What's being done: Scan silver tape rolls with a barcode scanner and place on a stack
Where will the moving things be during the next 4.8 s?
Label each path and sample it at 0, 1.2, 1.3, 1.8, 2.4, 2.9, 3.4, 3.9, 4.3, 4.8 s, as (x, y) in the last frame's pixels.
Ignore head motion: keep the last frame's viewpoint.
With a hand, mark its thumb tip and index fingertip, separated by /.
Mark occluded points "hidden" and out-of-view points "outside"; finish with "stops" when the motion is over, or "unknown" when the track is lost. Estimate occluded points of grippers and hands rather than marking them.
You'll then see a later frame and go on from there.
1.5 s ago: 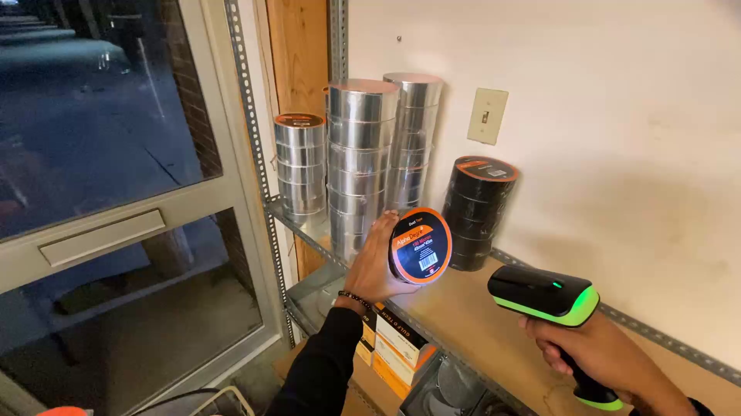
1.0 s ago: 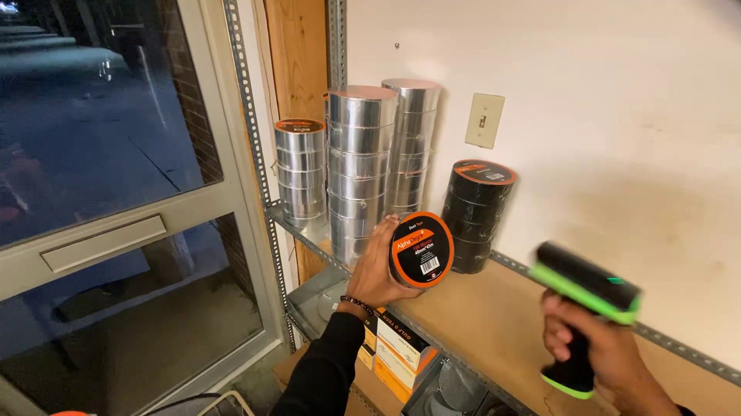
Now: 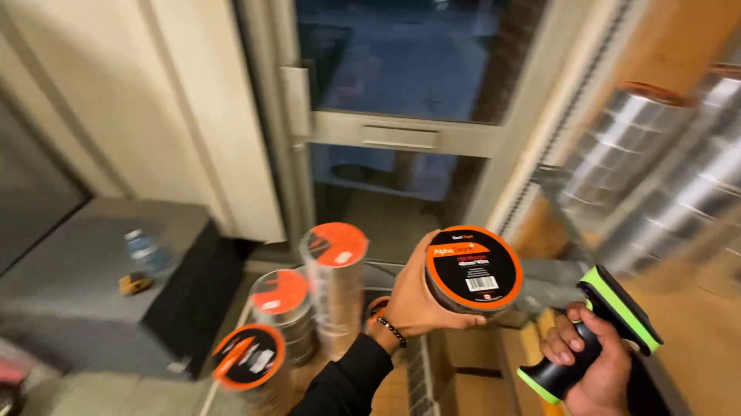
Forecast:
black and green barcode scanner: (596, 329) (399, 297) (402, 299) (464, 314) outside outside outside outside outside outside
black duct tape roll: (472, 272) (245, 352) stops
left hand: (480, 323)/(446, 232) (273, 373)/(213, 340) (276, 377)/(210, 343) (271, 351)/(278, 347) (631, 376)/(629, 384) outside outside outside outside outside
right hand: (584, 316)/(577, 323) (385, 290)/(383, 298) (388, 290)/(386, 299) (448, 308)/(450, 317) outside outside outside outside outside outside

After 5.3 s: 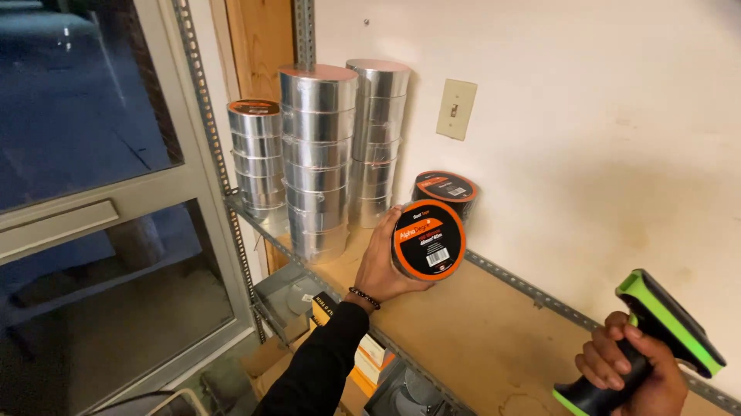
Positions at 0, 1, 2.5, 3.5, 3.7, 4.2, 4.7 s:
black and green barcode scanner: (648, 344) (358, 301) outside (273, 340) (378, 312) (594, 302) (611, 307)
black duct tape roll: (427, 242) (103, 377) outside outside stops
black duct tape roll: (447, 191) (447, 191) (447, 191) (447, 191) (447, 191) (447, 191) (473, 195)
left hand: (437, 281)/(402, 213) (169, 403)/(55, 345) outside outside (223, 381)/outside (442, 253)/(428, 252) (496, 215)/(447, 186)
right hand: (630, 334)/(618, 339) (353, 292)/(348, 301) outside (255, 343)/(255, 350) (364, 312)/(360, 320) (579, 293)/(571, 298) (594, 295)/(588, 298)

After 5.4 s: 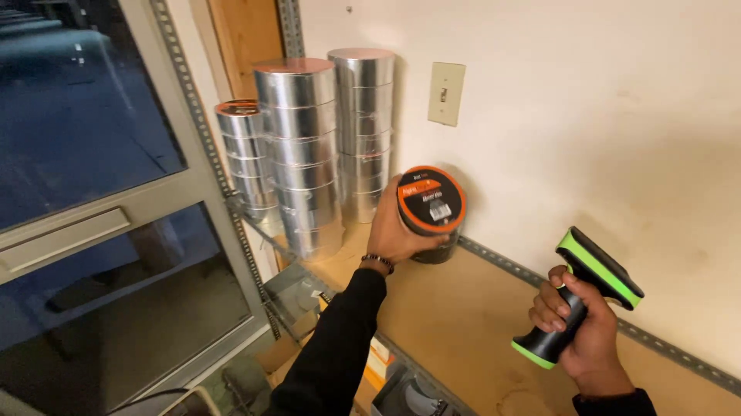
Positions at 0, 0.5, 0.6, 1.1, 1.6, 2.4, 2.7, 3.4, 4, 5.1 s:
black and green barcode scanner: (581, 291) (498, 294) (497, 294) (500, 288) (467, 273) (196, 340) (86, 404) outside outside (346, 296)
black duct tape roll: (430, 202) (362, 233) (357, 234) (350, 235) (261, 246) outside outside outside outside hidden
left hand: (442, 237)/(402, 177) (375, 267)/(335, 203) (373, 268)/(330, 207) (370, 273)/(323, 208) (302, 272)/(237, 220) outside outside outside outside (188, 352)/(159, 402)
right hand: (564, 281)/(559, 290) (470, 308)/(477, 319) (470, 309)/(477, 320) (462, 304)/(474, 315) (452, 264)/(447, 272) (181, 336)/(180, 345) (55, 406)/(61, 415) outside outside (319, 305)/(325, 311)

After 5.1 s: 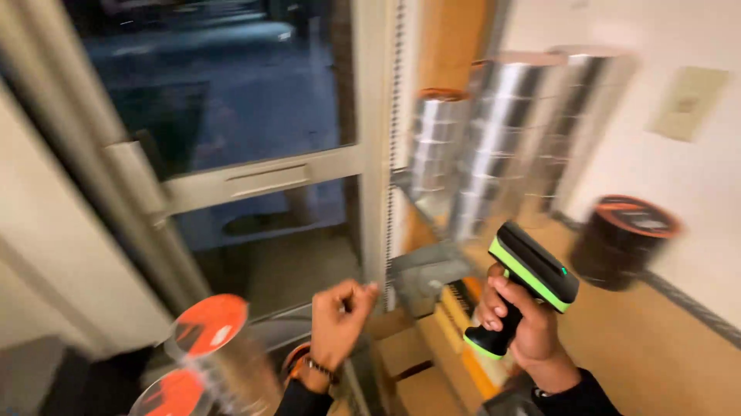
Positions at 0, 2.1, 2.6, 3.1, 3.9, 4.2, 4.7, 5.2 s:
black and green barcode scanner: (523, 283) hidden (721, 292) (724, 342) outside outside (709, 337) (534, 330)
silver tape roll with orange label: (524, 74) (536, 52) (563, 127) (598, 232) (595, 236) (594, 235) (555, 267) (395, 332)
left hand: (375, 285)/(351, 314) (553, 97)/(491, 43) (555, 186)/(509, 103) (583, 275)/(560, 207) (589, 277)/(556, 209) (593, 280)/(549, 204) (557, 313)/(510, 227) (415, 380)/(350, 298)

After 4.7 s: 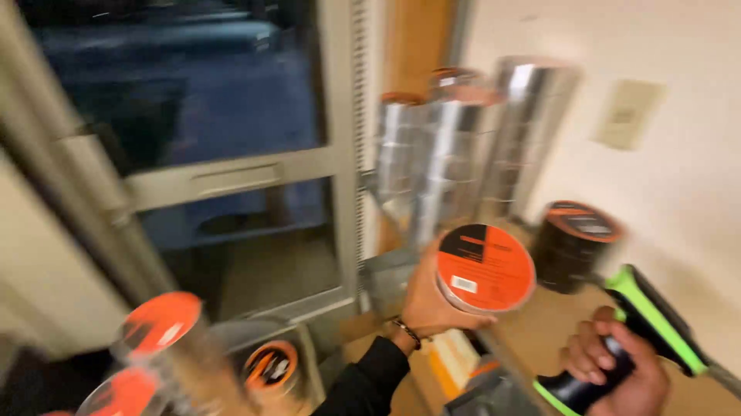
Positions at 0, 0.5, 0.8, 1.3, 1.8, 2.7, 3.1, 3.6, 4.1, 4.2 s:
black and green barcode scanner: (631, 341) (473, 334) (375, 322) (201, 331) (217, 338) (232, 337) (241, 337) (245, 332) (298, 335) (332, 333)
silver tape roll with orange label: (484, 272) (326, 334) (155, 360) outside (22, 391) (98, 400) (106, 399) (111, 393) stops
left hand: (489, 317)/(453, 230) (345, 385)/(288, 301) outside/(113, 319) outside outside/(19, 380) outside/(98, 384) outside/(103, 385) outside/(93, 385) (15, 336)/(9, 358) (54, 317)/(50, 335)
right hand: (611, 330)/(599, 333) (461, 331)/(454, 339) (359, 326)/(356, 335) (181, 343)/(181, 355) (201, 358)/(192, 366) (220, 357)/(214, 366) (224, 366)/(215, 374) (225, 356)/(223, 363) (275, 354)/(270, 361) (306, 354)/(299, 362)

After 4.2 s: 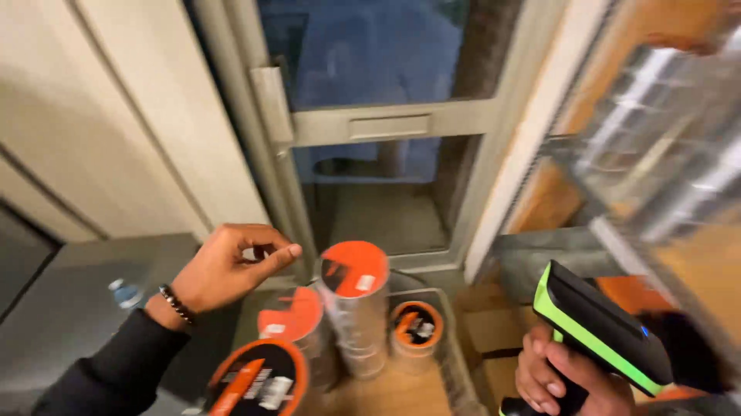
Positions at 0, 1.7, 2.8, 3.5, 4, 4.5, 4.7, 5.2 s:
black and green barcode scanner: (594, 341) outside outside outside outside (661, 255) (573, 250) (481, 272)
silver tape roll with orange label: hidden outside outside outside outside (357, 175) (261, 174) (241, 257)
left hand: (297, 247)/(289, 262) outside outside outside outside/(661, 109) (374, 241)/(313, 100) (271, 225)/(238, 122) (236, 290)/(227, 231)
right hand: (552, 354)/(540, 359) outside outside outside outside (632, 240)/(615, 253) (546, 239)/(537, 248) (463, 263)/(459, 271)

